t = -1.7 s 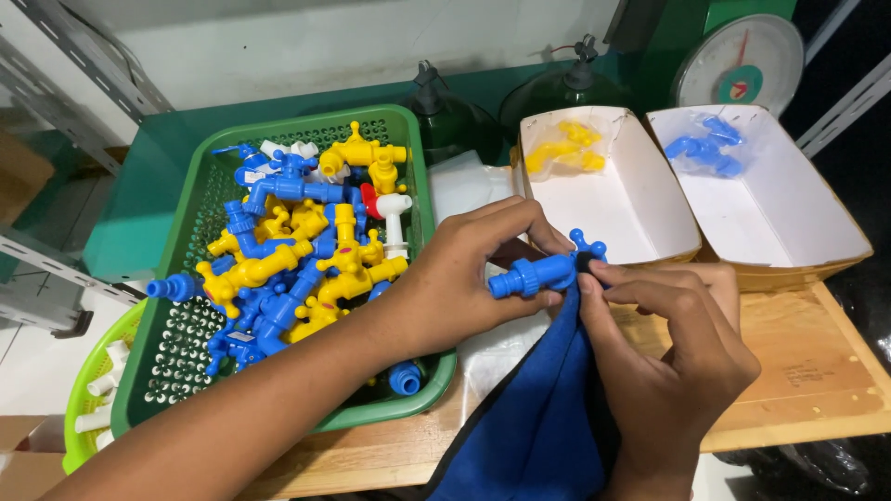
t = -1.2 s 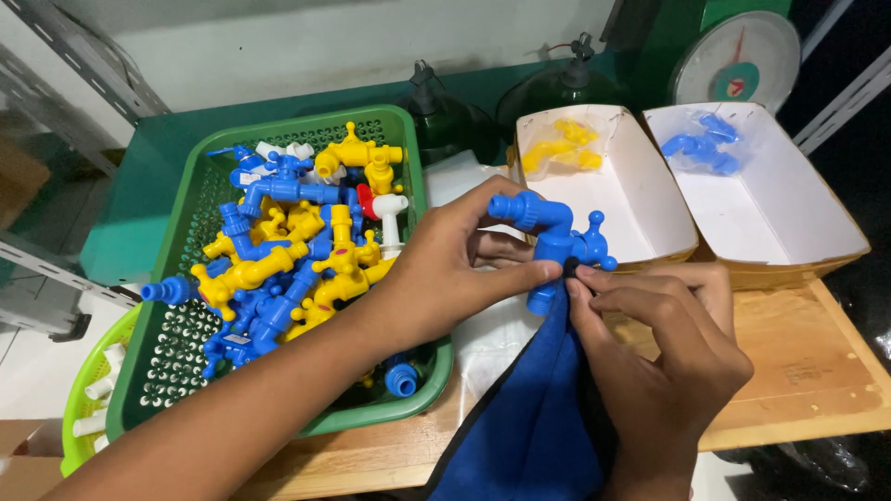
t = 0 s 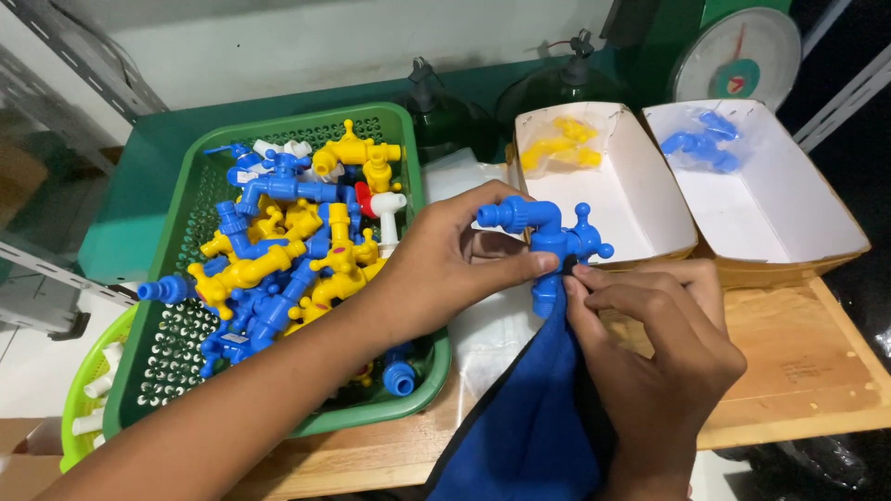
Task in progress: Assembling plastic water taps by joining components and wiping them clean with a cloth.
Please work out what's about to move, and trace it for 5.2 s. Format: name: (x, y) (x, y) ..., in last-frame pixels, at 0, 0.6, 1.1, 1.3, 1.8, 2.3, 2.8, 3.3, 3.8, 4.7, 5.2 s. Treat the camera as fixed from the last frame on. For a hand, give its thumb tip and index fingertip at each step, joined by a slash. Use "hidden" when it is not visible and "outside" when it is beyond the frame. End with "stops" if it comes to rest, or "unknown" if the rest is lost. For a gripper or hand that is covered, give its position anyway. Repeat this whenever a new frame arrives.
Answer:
blue cloth with black edging: (529, 412) (530, 420) (556, 406) (539, 414) (532, 416) (534, 415) (536, 414) (535, 417) (532, 430) (537, 451) (535, 448)
left hand: (551, 265)/(546, 224) (545, 254)/(546, 190) (542, 254)/(548, 172) (550, 268)/(546, 230) (551, 285)/(531, 247) (553, 279)/(564, 209) (552, 273)/(565, 228) (551, 267)/(579, 202) (547, 256)/(591, 212) (530, 267)/(558, 241) (527, 267)/(538, 247)
right hand: (568, 266)/(588, 299) (563, 265)/(585, 302) (669, 270)/(730, 290) (600, 262)/(630, 271) (580, 267)/(597, 286) (592, 259)/(622, 267) (606, 262)/(626, 277) (585, 268)/(605, 277) (595, 272)/(605, 276) (602, 272)/(599, 261) (564, 286)/(572, 260)

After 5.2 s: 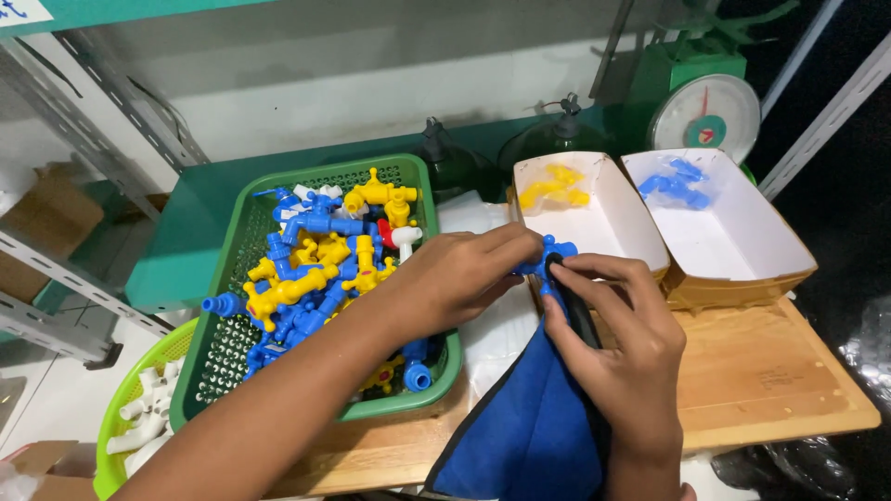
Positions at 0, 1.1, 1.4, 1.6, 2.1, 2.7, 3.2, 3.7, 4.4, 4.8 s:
blue plastic tap: (544, 259) (550, 270) (547, 263) (550, 261) (546, 272) (550, 278) (544, 276) (557, 272) (556, 277) (557, 280)
left hand: (521, 279)/(529, 261) (525, 283)/(566, 250) (523, 285)/(554, 246) (526, 282)/(552, 236) (523, 289)/(563, 254) (510, 287)/(568, 252) (519, 268)/(549, 257) (526, 270)/(550, 254) (533, 279)/(551, 259) (528, 276)/(557, 261)
right hand: (548, 288)/(553, 266) (580, 278)/(570, 270) (556, 295)/(552, 286) (572, 291)/(562, 289) (569, 291)/(559, 281) (586, 283)/(570, 280) (575, 291)/(559, 282) (604, 274)/(591, 264) (590, 283)/(575, 273) (584, 272)/(578, 266)

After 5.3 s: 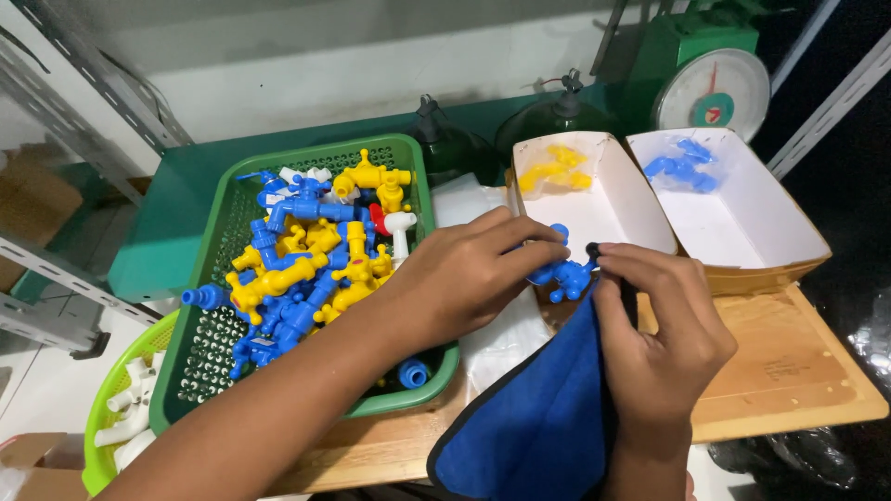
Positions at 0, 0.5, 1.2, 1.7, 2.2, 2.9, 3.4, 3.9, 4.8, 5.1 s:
left hand: (521, 264)/(559, 252) (524, 255)/(563, 250) (511, 260)/(563, 253) (530, 276)/(564, 260) (544, 279)/(572, 260) (537, 286)/(566, 265) (536, 284)/(563, 269) (548, 286)/(564, 262) (540, 286)/(550, 256) (540, 277)/(544, 249)
right hand: (613, 258)/(603, 260) (614, 271)/(618, 262) (614, 272)/(621, 262) (620, 274)/(616, 269) (634, 277)/(634, 270) (632, 278)/(627, 268) (618, 282)/(619, 275) (640, 268)/(645, 265) (606, 269)/(613, 276) (591, 273)/(608, 269)

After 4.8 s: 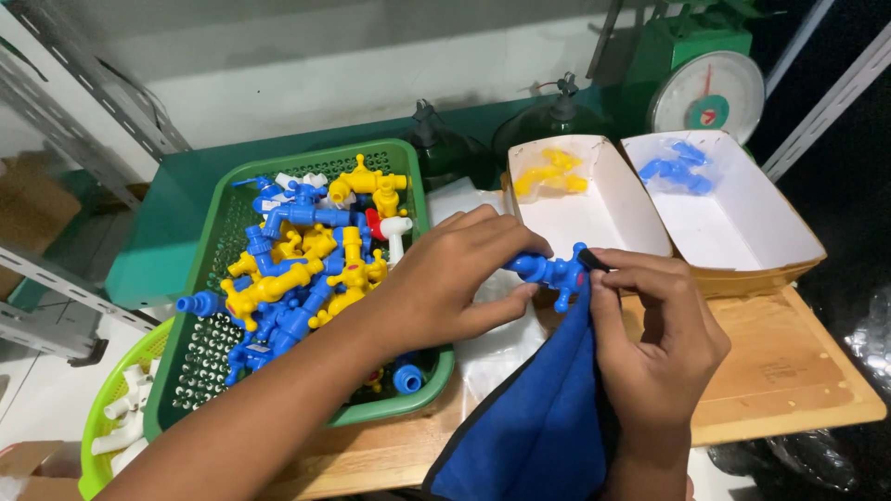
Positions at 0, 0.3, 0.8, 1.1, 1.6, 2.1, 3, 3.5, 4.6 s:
left hand: (534, 289)/(543, 259) (532, 281)/(537, 252) (520, 288)/(527, 247) (531, 287)/(536, 250) (528, 289)/(540, 261) (528, 277)/(538, 250) (532, 279)/(537, 261) (530, 275)/(532, 252) (526, 278)/(531, 248)
right hand: (599, 272)/(606, 279) (584, 276)/(601, 272) (591, 267)/(607, 277) (593, 278)/(597, 270) (606, 286)/(612, 277) (616, 273)/(632, 269) (601, 283)/(609, 275) (628, 277)/(628, 277) (571, 282)/(597, 272)

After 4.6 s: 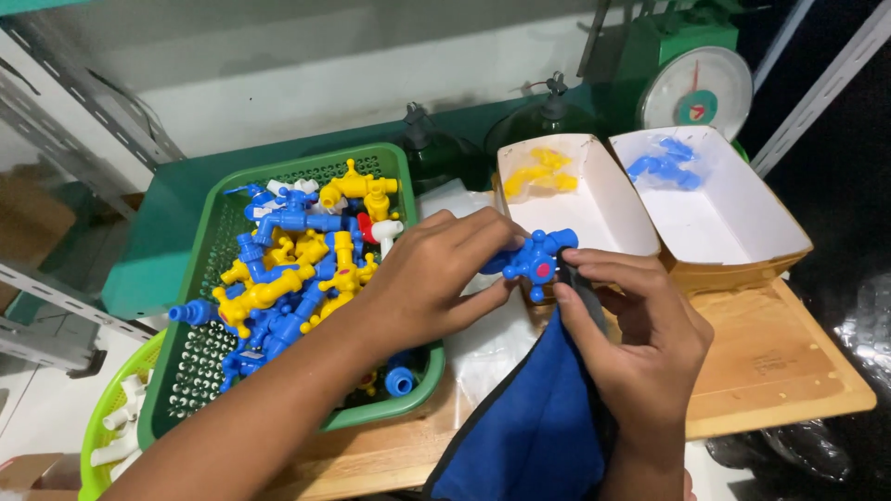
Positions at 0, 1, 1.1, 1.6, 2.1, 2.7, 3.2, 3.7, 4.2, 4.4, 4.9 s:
blue plastic tap: (532, 260) (535, 268) (537, 273) (544, 284) (536, 266) (536, 268) (541, 277) (535, 266) (536, 260) (532, 253) (541, 270)
blue cloth with black edging: (526, 417) (530, 417) (530, 418) (532, 422) (528, 416) (529, 407) (526, 408) (528, 404) (534, 402) (537, 398) (545, 404)
left hand: (514, 279)/(518, 249) (510, 286)/(518, 259) (508, 292)/(515, 268) (519, 295)/(534, 268) (535, 290)/(528, 259) (540, 297)/(526, 262) (543, 300)/(535, 268) (533, 285)/(527, 255) (535, 284)/(528, 252) (532, 280)/(521, 246) (539, 295)/(530, 264)
right hand: (558, 282)/(583, 272) (572, 284)/(580, 268) (579, 284)/(581, 270) (598, 292)/(591, 282) (569, 276)/(576, 263) (580, 265)/(587, 251) (584, 277)/(580, 260) (590, 274)/(573, 251) (576, 279)/(587, 267) (584, 280)/(584, 278) (597, 275)/(603, 269)

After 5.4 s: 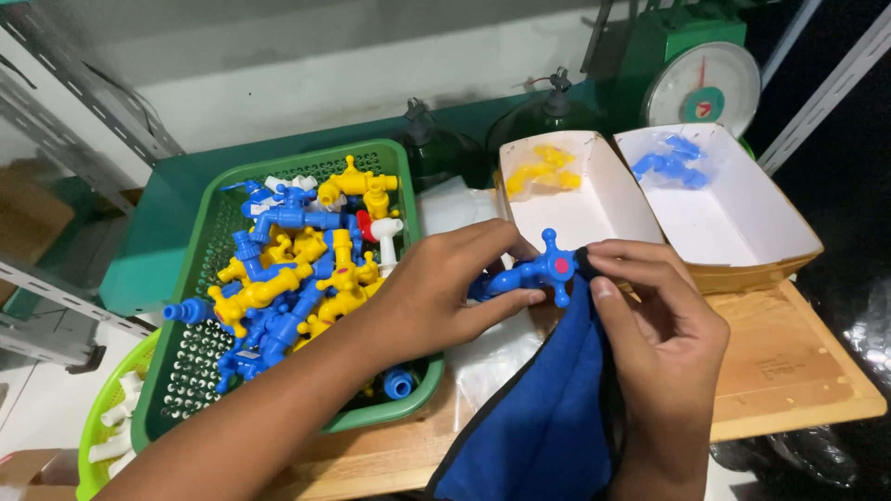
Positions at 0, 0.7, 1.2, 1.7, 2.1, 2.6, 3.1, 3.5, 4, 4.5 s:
blue plastic tap: (539, 270) (542, 270) (539, 269) (541, 271) (545, 264) (550, 274) (548, 271) (547, 273) (536, 273) (535, 251)
left hand: (542, 297)/(530, 266) (543, 298)/(538, 266) (541, 301)/(528, 268) (540, 298)/(541, 266) (542, 293)/(538, 253) (548, 301)/(546, 265) (548, 297)/(544, 263) (546, 296)/(541, 259) (544, 294)/(529, 269) (535, 268)/(506, 254)
right hand: (595, 279)/(589, 262) (597, 276)/(622, 262) (582, 271)/(596, 283) (598, 271)/(610, 257) (606, 283)/(617, 268) (604, 279)/(615, 266) (600, 276)/(607, 261) (617, 274)/(627, 264) (586, 266)/(586, 264) (581, 274)/(585, 283)

